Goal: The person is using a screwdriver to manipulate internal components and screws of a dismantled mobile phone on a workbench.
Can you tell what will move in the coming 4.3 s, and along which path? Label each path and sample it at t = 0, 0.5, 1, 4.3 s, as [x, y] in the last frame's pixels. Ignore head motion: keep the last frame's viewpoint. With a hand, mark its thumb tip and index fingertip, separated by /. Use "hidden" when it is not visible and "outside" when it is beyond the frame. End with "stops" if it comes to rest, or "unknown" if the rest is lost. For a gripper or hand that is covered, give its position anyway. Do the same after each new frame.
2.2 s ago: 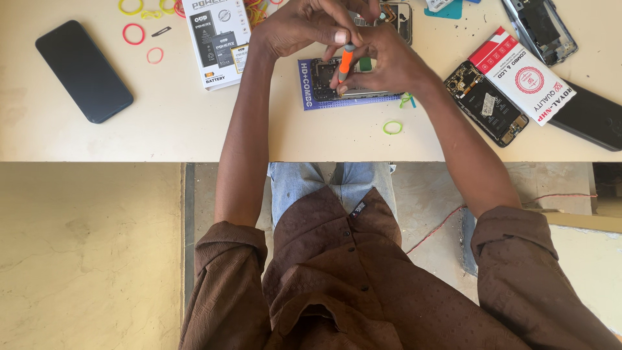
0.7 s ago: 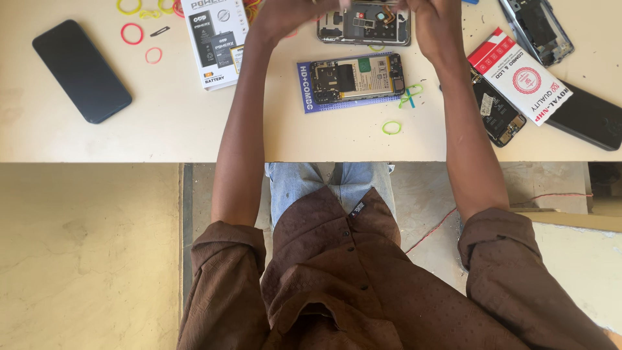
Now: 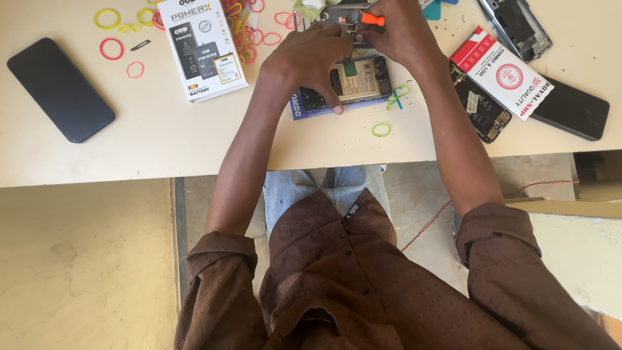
orange-handled precision screwdriver: [370, 18] [368, 14] [358, 21] [312, 47]
grey phone back housing: [350, 21] [350, 21] [330, 30] [344, 32]
opened phone with exposed battery and circuit board: [345, 83] [343, 81] [331, 82] [331, 82]
blue HD+ Combo card: [297, 103] [293, 92] [277, 89] [277, 89]
left hand: [335, 111]/[343, 58] [330, 90]/[333, 49] [313, 18]/[313, 16] unknown
right hand: [362, 37]/[365, 23] [360, 45]/[368, 26] [358, 41]/[362, 25] [310, 57]/[305, 45]

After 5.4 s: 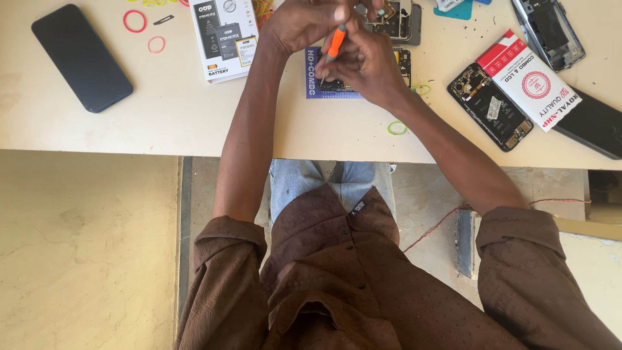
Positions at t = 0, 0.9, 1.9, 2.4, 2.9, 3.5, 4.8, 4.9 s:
orange-handled precision screwdriver: [336, 43] [332, 50] [332, 49] [338, 70] [341, 78] [342, 71] [365, 47] [423, 5]
left hand: [346, 15]/[353, 17] [337, 31]/[345, 35] [336, 31]/[347, 35] [341, 52]/[349, 56] [344, 62]/[355, 66] [346, 55]/[355, 60] [344, 31]/[369, 21] outside
right hand: [327, 64]/[328, 49] [316, 76]/[326, 48] [322, 74]/[322, 51] [331, 88]/[327, 67] [332, 97]/[330, 78] [333, 88]/[333, 66] [354, 67]/[358, 51] [403, 21]/[405, 7]

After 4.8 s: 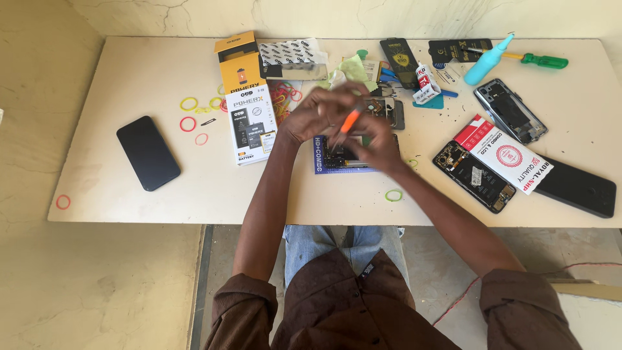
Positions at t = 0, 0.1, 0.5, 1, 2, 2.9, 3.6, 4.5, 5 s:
orange-handled precision screwdriver: [350, 122] [390, 90] [373, 108] [352, 106] [352, 120] [414, 74] [392, 90] [407, 114] [407, 124]
blue HD+ Combo card: [318, 156] [318, 156] [318, 156] [318, 156] [318, 156] [318, 156] [318, 156] [318, 156] [321, 168]
left hand: [328, 110]/[347, 102] [328, 83]/[344, 73] [337, 76]/[340, 75] [338, 79]/[342, 74] [337, 81]/[341, 79] [347, 92]/[347, 86] [348, 100]/[351, 94] [373, 138]/[372, 125] [363, 171]/[377, 135]
right hand: [343, 137]/[346, 125] [376, 101]/[377, 92] [361, 118]/[362, 111] [351, 119]/[351, 113] [345, 128]/[348, 121] [397, 77]/[398, 77] [376, 97]/[378, 95] [396, 131]/[399, 127] [396, 141]/[397, 136]

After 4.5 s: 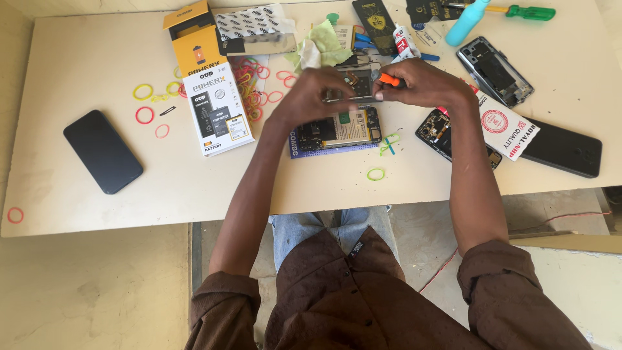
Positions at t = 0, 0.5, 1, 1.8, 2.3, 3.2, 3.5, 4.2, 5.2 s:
orange-handled precision screwdriver: [389, 80] [390, 91] [374, 103] [377, 108] [384, 79] [370, 86] [370, 86] [368, 94] [364, 91]
opened phone with exposed battery and circuit board: [337, 129] [334, 126] [323, 131] stops
blue HD+ Combo card: [294, 142] [299, 149] [289, 152] [286, 154] [271, 130] stops
left hand: [353, 110]/[352, 95] [345, 148]/[358, 106] [337, 149]/[343, 109] [338, 149]/[343, 110] [353, 122]/[363, 110] [357, 120]/[357, 111] [356, 121]/[358, 111] [355, 124]/[358, 114] [356, 122]/[361, 115]
right hand: [378, 100]/[381, 94] [378, 111]/[379, 105] [362, 121]/[360, 113] [367, 122]/[357, 115] [376, 94]/[379, 86] [366, 99]/[362, 91] [365, 99]/[362, 92] [358, 113]/[362, 98] [353, 115]/[352, 83]

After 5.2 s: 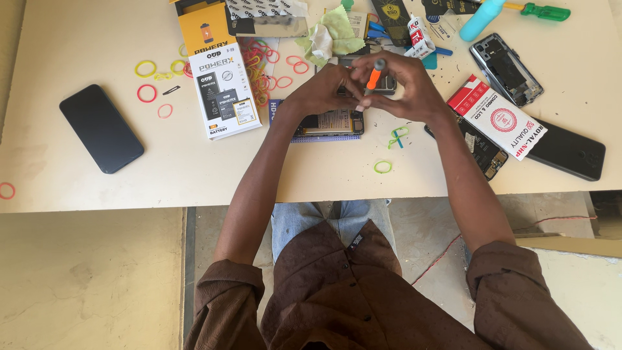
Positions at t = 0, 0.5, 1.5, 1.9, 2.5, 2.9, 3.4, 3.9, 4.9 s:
orange-handled precision screwdriver: [373, 79] [383, 77] [380, 81] [376, 80] [380, 83] [379, 80] [374, 81] [375, 76] [412, 52]
left hand: [360, 111]/[366, 104] [363, 113]/[369, 106] [364, 111]/[367, 102] [357, 111]/[366, 102] [356, 114]/[364, 105] [357, 112]/[362, 102] [352, 112]/[358, 102] [342, 80]/[355, 76] [330, 97]/[336, 54]
right hand: [359, 104]/[361, 69] [364, 93]/[366, 55] [360, 102]/[370, 45] [361, 100]/[367, 54] [366, 99]/[363, 68] [364, 97]/[357, 66] [359, 100]/[359, 66] [359, 100]/[363, 60] [406, 59]/[395, 51]

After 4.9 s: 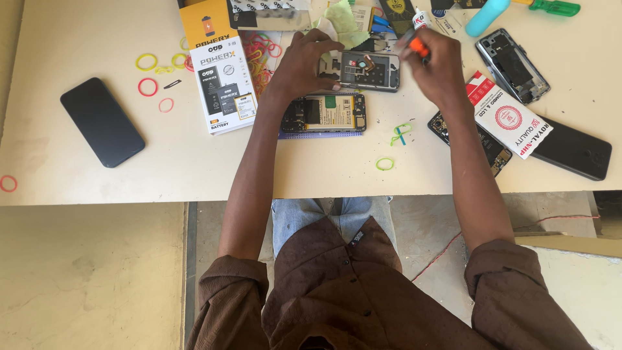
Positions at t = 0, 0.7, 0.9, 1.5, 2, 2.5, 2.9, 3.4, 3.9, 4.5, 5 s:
orange-handled precision screwdriver: [418, 46] [394, 58] [399, 53] [376, 61] [379, 49] [379, 50] [348, 81] [331, 90] [319, 105] [325, 103] [325, 102]
small round fingerprint sensor with flex cable: [363, 64] [365, 68] [364, 59] [345, 45] [348, 36] [353, 40] [336, 62] [318, 87] [301, 109] stops
left hand: [333, 91]/[341, 48] [346, 81]/[348, 58] [351, 63]/[352, 42] [331, 41]/[338, 25] [341, 35]/[344, 16] [346, 48]/[348, 18] [307, 13]/[314, 10] [312, 23]/[313, 21] [317, 28]/[316, 28] [308, 72]/[311, 62] [289, 103]/[295, 78]
right hand: [412, 53]/[401, 45] [373, 70]/[381, 65] [376, 62]/[383, 58] [347, 69]/[349, 59] [348, 48]/[351, 39] [349, 45]/[350, 41] [322, 97]/[325, 85] [307, 112]/[310, 83] [300, 121]/[305, 105] [308, 110]/[305, 101] [321, 107]/[303, 96]

